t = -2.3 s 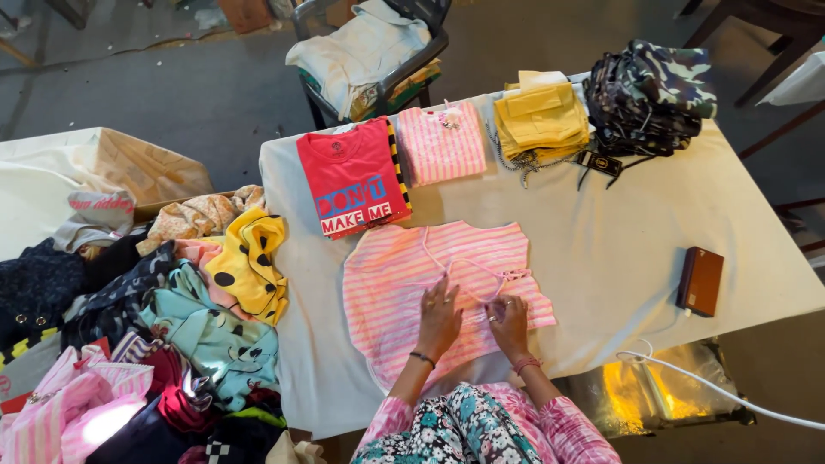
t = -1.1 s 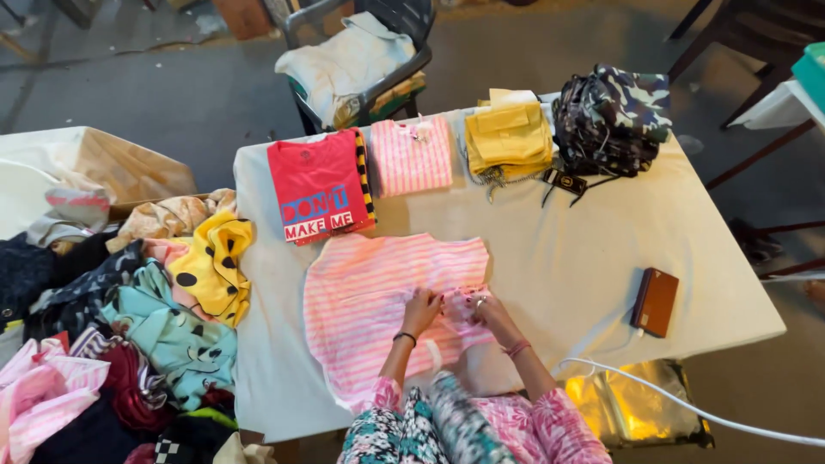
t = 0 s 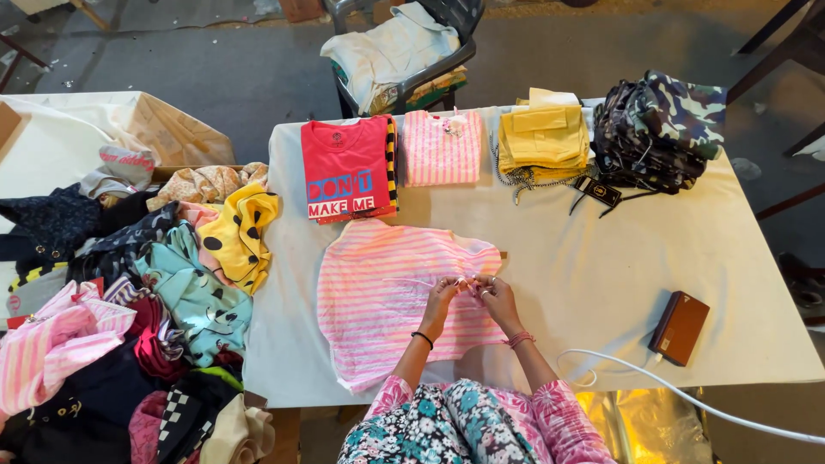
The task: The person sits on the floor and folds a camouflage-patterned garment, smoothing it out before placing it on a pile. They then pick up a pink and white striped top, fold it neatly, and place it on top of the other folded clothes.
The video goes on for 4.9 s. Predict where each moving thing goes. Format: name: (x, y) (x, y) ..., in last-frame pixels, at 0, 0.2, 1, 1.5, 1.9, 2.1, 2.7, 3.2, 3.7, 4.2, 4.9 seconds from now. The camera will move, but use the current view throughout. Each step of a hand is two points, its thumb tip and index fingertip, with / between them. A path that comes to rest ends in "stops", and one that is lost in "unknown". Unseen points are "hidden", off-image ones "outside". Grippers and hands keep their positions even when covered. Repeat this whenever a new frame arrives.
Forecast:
left hand: (456, 282)/(465, 283) (457, 284)/(462, 280) (459, 289)/(464, 285) (466, 293)/(455, 283) (462, 294)/(457, 292) (469, 296)/(463, 294) (464, 285)/(454, 284) (452, 278)/(446, 280) (457, 287)/(449, 284) (451, 281)/(447, 284) (445, 277)/(436, 276)
right hand: (480, 288)/(473, 278) (483, 293)/(471, 272) (474, 287)/(470, 277) (475, 293)/(464, 286) (472, 289)/(466, 289) (473, 284)/(469, 285) (471, 292)/(468, 284) (469, 288)/(470, 282) (469, 292)/(465, 288) (472, 288)/(465, 280) (495, 275)/(490, 277)

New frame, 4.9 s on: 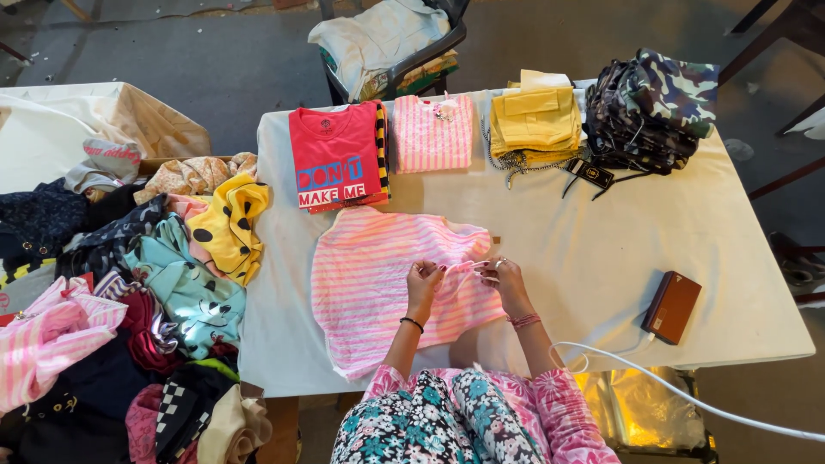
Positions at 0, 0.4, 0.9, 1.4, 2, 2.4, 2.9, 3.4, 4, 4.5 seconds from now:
left hand: (441, 265)/(432, 265) (439, 270)/(437, 261) (428, 267)/(430, 265) (414, 265)/(419, 265) (406, 293)/(385, 270) (401, 292)/(381, 268) (379, 291)/(354, 271) (349, 348)/(306, 352) (356, 369)/(354, 376) (349, 357)/(348, 369)
right hand: (491, 263)/(486, 265) (496, 262)/(494, 265) (499, 261)/(495, 263) (515, 262)/(511, 263) (495, 269)/(502, 266) (490, 230)/(491, 228) (455, 282)/(459, 250) (496, 289)/(510, 277) (504, 308)/(516, 304) (510, 318)/(520, 317)

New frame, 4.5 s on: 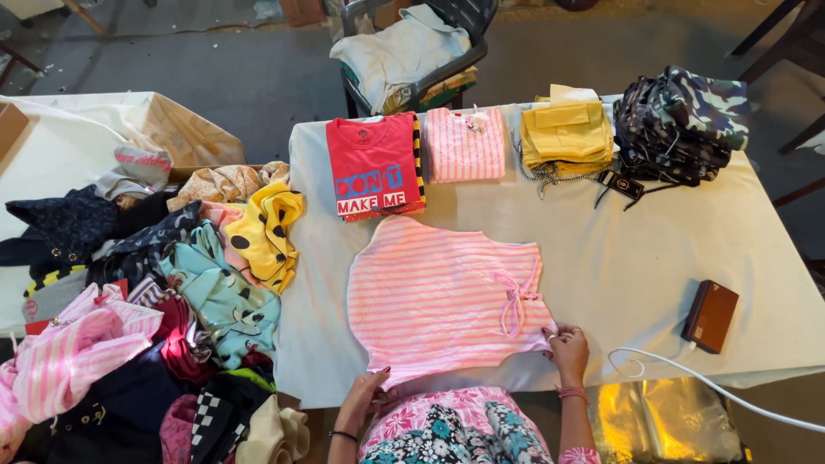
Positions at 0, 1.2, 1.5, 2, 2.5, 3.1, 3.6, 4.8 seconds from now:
left hand: (386, 369)/(385, 382) (398, 315)/(374, 302) (393, 310)/(379, 300) (390, 303)/(378, 296) (394, 292)/(387, 285) (345, 325)/(344, 319) (358, 305)/(356, 295) (436, 316)/(417, 285)
right hand: (546, 329)/(555, 327) (560, 334)/(563, 324) (545, 356)/(537, 331) (541, 333)/(550, 337) (544, 331)/(551, 340) (544, 331)/(550, 340) (544, 330)/(551, 340) (504, 309)/(528, 287)

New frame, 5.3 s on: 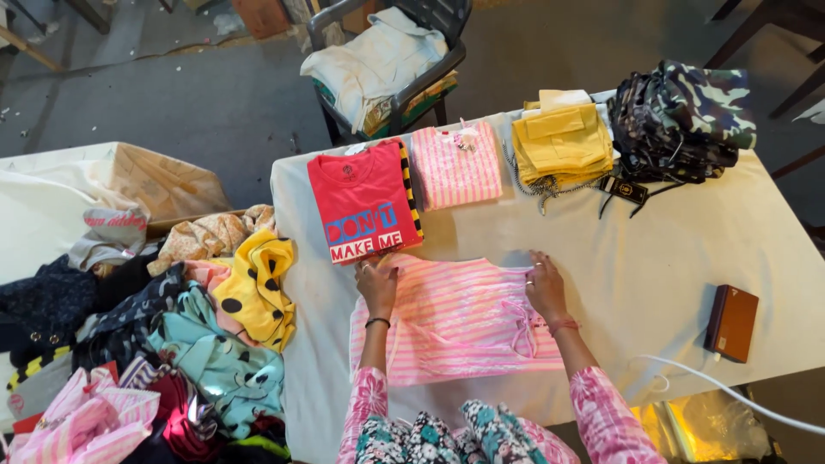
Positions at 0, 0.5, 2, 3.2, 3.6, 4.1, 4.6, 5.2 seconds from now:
pink and white striped top: (454, 322) (450, 327) (460, 330) (449, 334) (453, 334) (446, 335) (432, 332) (386, 347)
left hand: (395, 268)/(370, 258) (401, 298)/(396, 290) (339, 315)/(342, 314) (432, 343)/(407, 311) (506, 365)/(495, 337) (540, 376)/(547, 367) (499, 352)/(500, 350) (342, 389)/(347, 381)
right hand: (530, 273)/(533, 250) (536, 280)/(530, 276) (487, 306)/(495, 280) (512, 301)/(532, 273) (540, 283)/(534, 278) (534, 288)/(538, 277) (510, 274)/(513, 266) (335, 311)/(339, 304)

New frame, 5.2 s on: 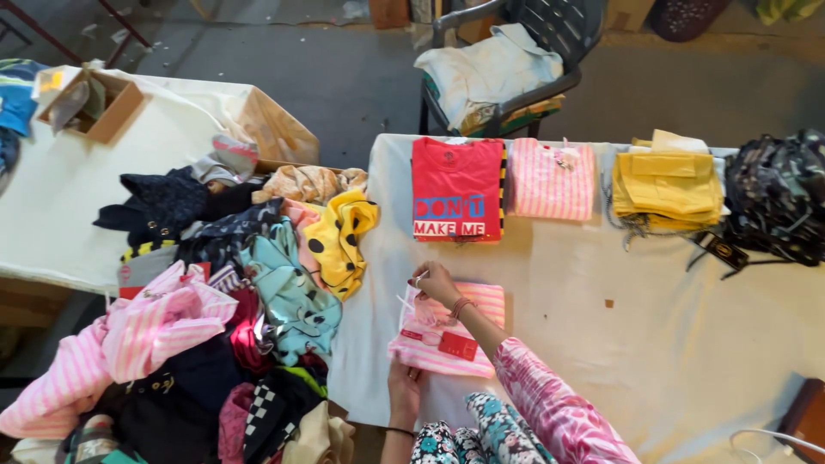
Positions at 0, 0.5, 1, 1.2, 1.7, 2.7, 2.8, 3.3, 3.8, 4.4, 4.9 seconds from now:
pink and white striped top: (449, 329) (444, 327) (477, 346) (481, 348) (478, 357) (482, 356) (482, 356) (483, 360) stops
left hand: (398, 354)/(403, 349) (447, 384)/(451, 384) (445, 383)/(441, 379) (460, 404)/(451, 408) (455, 381)/(427, 364) (430, 310)/(425, 314) (430, 309)/(428, 313) (436, 312)/(428, 306) (479, 351)/(452, 319) (482, 342)/(449, 313) (431, 350)/(419, 344)
right hand: (411, 280)/(415, 275) (468, 298)/(479, 287) (518, 357)/(534, 361) (523, 362)/(537, 368) (517, 349)/(540, 326) (506, 341)/(519, 313) (505, 340)/(518, 313) (506, 342)/(517, 316) (506, 341)/(518, 314) (494, 329)/(506, 296) (531, 324)/(541, 309)

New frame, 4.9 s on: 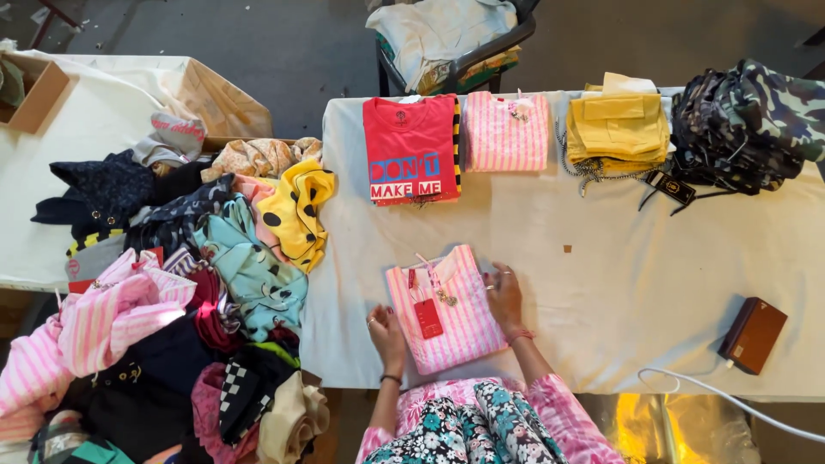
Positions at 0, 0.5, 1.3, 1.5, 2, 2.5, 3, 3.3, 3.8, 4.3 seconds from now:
pink and white striped top: (446, 311) (442, 311) (540, 173) (521, 123) (511, 138) stops
left hand: (390, 309)/(379, 305) (427, 334)/(414, 333) (510, 178)/(500, 143) (493, 134)/(480, 108) (497, 208)/(475, 187) (478, 311)/(470, 284) (398, 341)/(378, 319) (352, 365)/(328, 348) (189, 319)/(183, 314) (244, 278)/(215, 262)
right hand: (483, 273)/(493, 259) (473, 302)/(478, 294) (579, 180)/(580, 151) (557, 126)/(559, 100) (541, 190)/(561, 174) (540, 287)/(552, 262) (544, 290)/(554, 271) (543, 294)/(553, 276) (543, 301)/(554, 283) (539, 306)/(551, 288)

